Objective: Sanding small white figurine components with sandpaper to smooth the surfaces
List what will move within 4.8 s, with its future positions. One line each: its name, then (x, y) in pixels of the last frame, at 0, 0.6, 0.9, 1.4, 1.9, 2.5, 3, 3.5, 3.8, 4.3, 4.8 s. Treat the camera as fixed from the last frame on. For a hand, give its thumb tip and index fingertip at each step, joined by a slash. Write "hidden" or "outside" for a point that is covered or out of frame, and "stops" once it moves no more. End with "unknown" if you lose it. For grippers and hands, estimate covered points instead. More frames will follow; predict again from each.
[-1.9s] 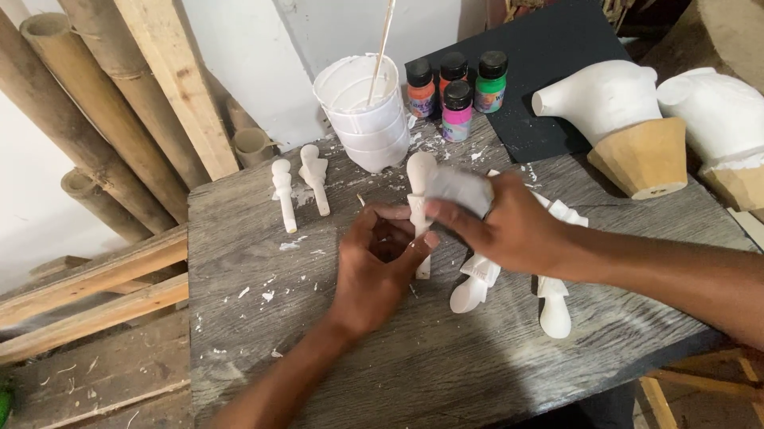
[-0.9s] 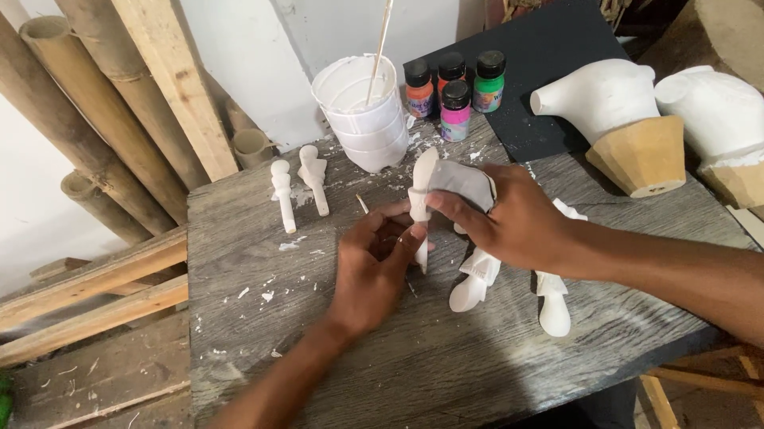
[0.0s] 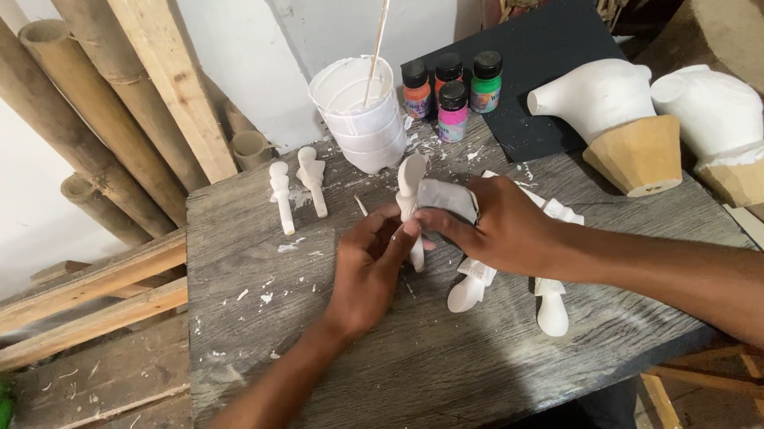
white carved figurine limb: (411, 212) (386, 213) (388, 210) (392, 210) (397, 212) (413, 219) stops
folded gray sandpaper: (448, 199) (452, 202) (458, 198) (459, 202) (468, 204) (468, 204) (458, 198) (459, 197) (457, 196) (461, 187) (457, 194)
left hand: (413, 218)/(420, 203) (380, 218)/(410, 220) (375, 209)/(413, 214) (390, 226)/(407, 232) (398, 222)/(413, 220) (420, 240)/(436, 235) (418, 230)/(426, 211) (421, 233)/(432, 217) (423, 234)/(434, 223) stops
right hand: (421, 219)/(436, 223) (426, 211)/(442, 228) (439, 196)/(429, 211) (432, 202)/(440, 217) (425, 212)/(430, 215) (414, 215)/(430, 238) (426, 209)/(453, 234) (426, 205)/(457, 232) (427, 207)/(470, 232) (428, 208)/(451, 234) (420, 214)/(439, 237)

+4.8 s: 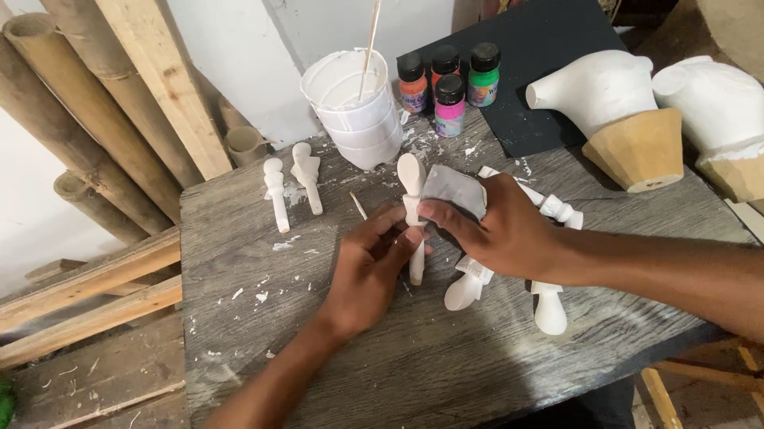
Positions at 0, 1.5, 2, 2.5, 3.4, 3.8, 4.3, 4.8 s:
folded gray sandpaper: (455, 189) (447, 205) (455, 188) (449, 192) (454, 187) (445, 199) stops
left hand: (419, 228)/(431, 222) (422, 231)/(424, 211) (420, 233)/(420, 213) (419, 233)/(419, 220) (415, 227)/(423, 199) (413, 225)/(417, 195) (417, 233)/(417, 198) (419, 232)/(412, 202)
right hand: (416, 211)/(436, 233) (423, 212)/(459, 240) (416, 199)/(454, 221) (418, 205)/(461, 222) (414, 206)/(429, 229) (419, 205)/(444, 244) (415, 218)/(458, 251) (417, 216)/(450, 240)

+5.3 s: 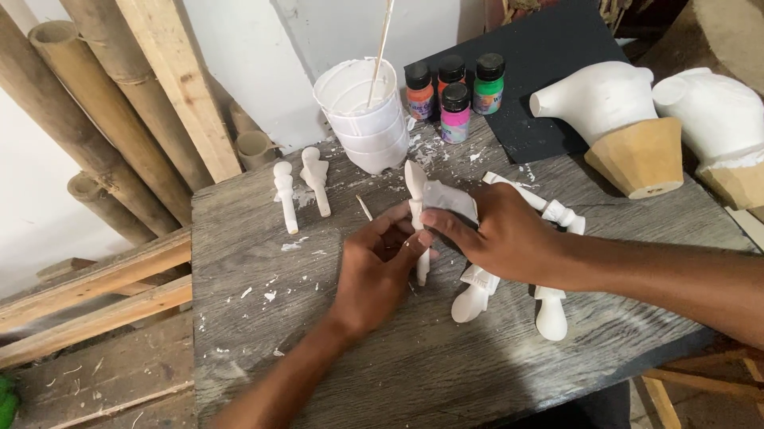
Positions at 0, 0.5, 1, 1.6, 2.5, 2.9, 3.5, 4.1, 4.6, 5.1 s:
folded gray sandpaper: (451, 201) (451, 199) (452, 202) (462, 189) (453, 203) (452, 204) (457, 196) (452, 202) (444, 213) (450, 206)
left hand: (428, 236)/(421, 207) (425, 232)/(425, 200) (418, 231)/(424, 207) (431, 234)/(430, 202) (426, 227)/(435, 221) (426, 227)/(435, 219) (431, 233)/(430, 222) (435, 235)/(419, 215) (433, 235)/(418, 224) (429, 233)/(422, 222)
right hand: (421, 210)/(459, 236) (423, 213)/(449, 239) (410, 214)/(447, 237) (438, 204)/(461, 227) (428, 218)/(461, 236) (422, 226)/(444, 246) (433, 205)/(458, 227) (424, 212)/(468, 229) (413, 224)/(458, 238) (419, 219)/(450, 248)

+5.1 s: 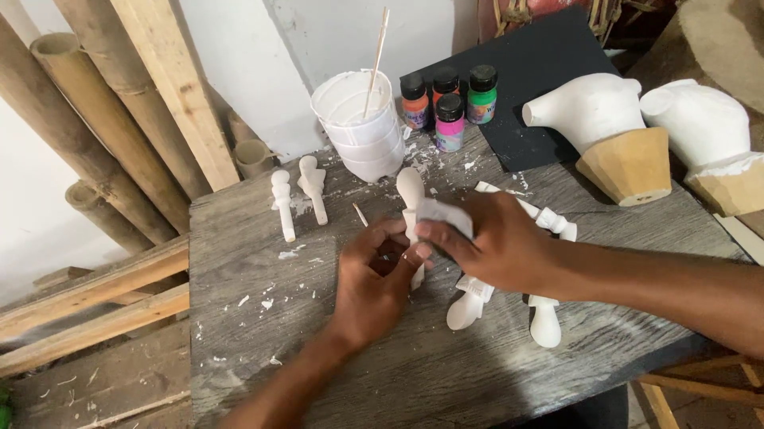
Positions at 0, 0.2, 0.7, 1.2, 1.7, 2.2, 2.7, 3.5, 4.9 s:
folded gray sandpaper: (444, 217) (453, 207) (451, 209) (446, 210) (445, 209) (446, 213) (452, 199) (456, 206) (451, 211)
left hand: (424, 242)/(417, 232) (425, 241)/(423, 232) (422, 242)/(433, 235) (415, 243)/(432, 231) (415, 244)/(429, 235) (416, 244)/(431, 232) (416, 242)/(428, 228) (417, 242)/(427, 230) (412, 237)/(428, 238)
right hand: (414, 230)/(444, 257) (428, 212)/(466, 237) (425, 209)/(462, 234) (426, 219)/(465, 244) (428, 214)/(453, 244) (424, 214)/(462, 240) (426, 213)/(447, 235) (425, 209)/(456, 232) (425, 221)/(447, 234)

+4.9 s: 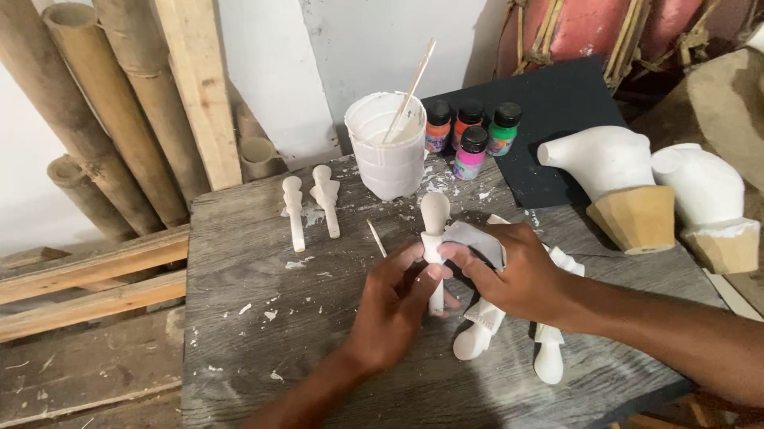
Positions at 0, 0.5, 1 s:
left hand: (439, 266)/(452, 268) (442, 262)/(447, 268) (438, 259)/(437, 230)
right hand: (450, 250)/(467, 264) (448, 250)/(461, 281) (447, 246)/(469, 275)

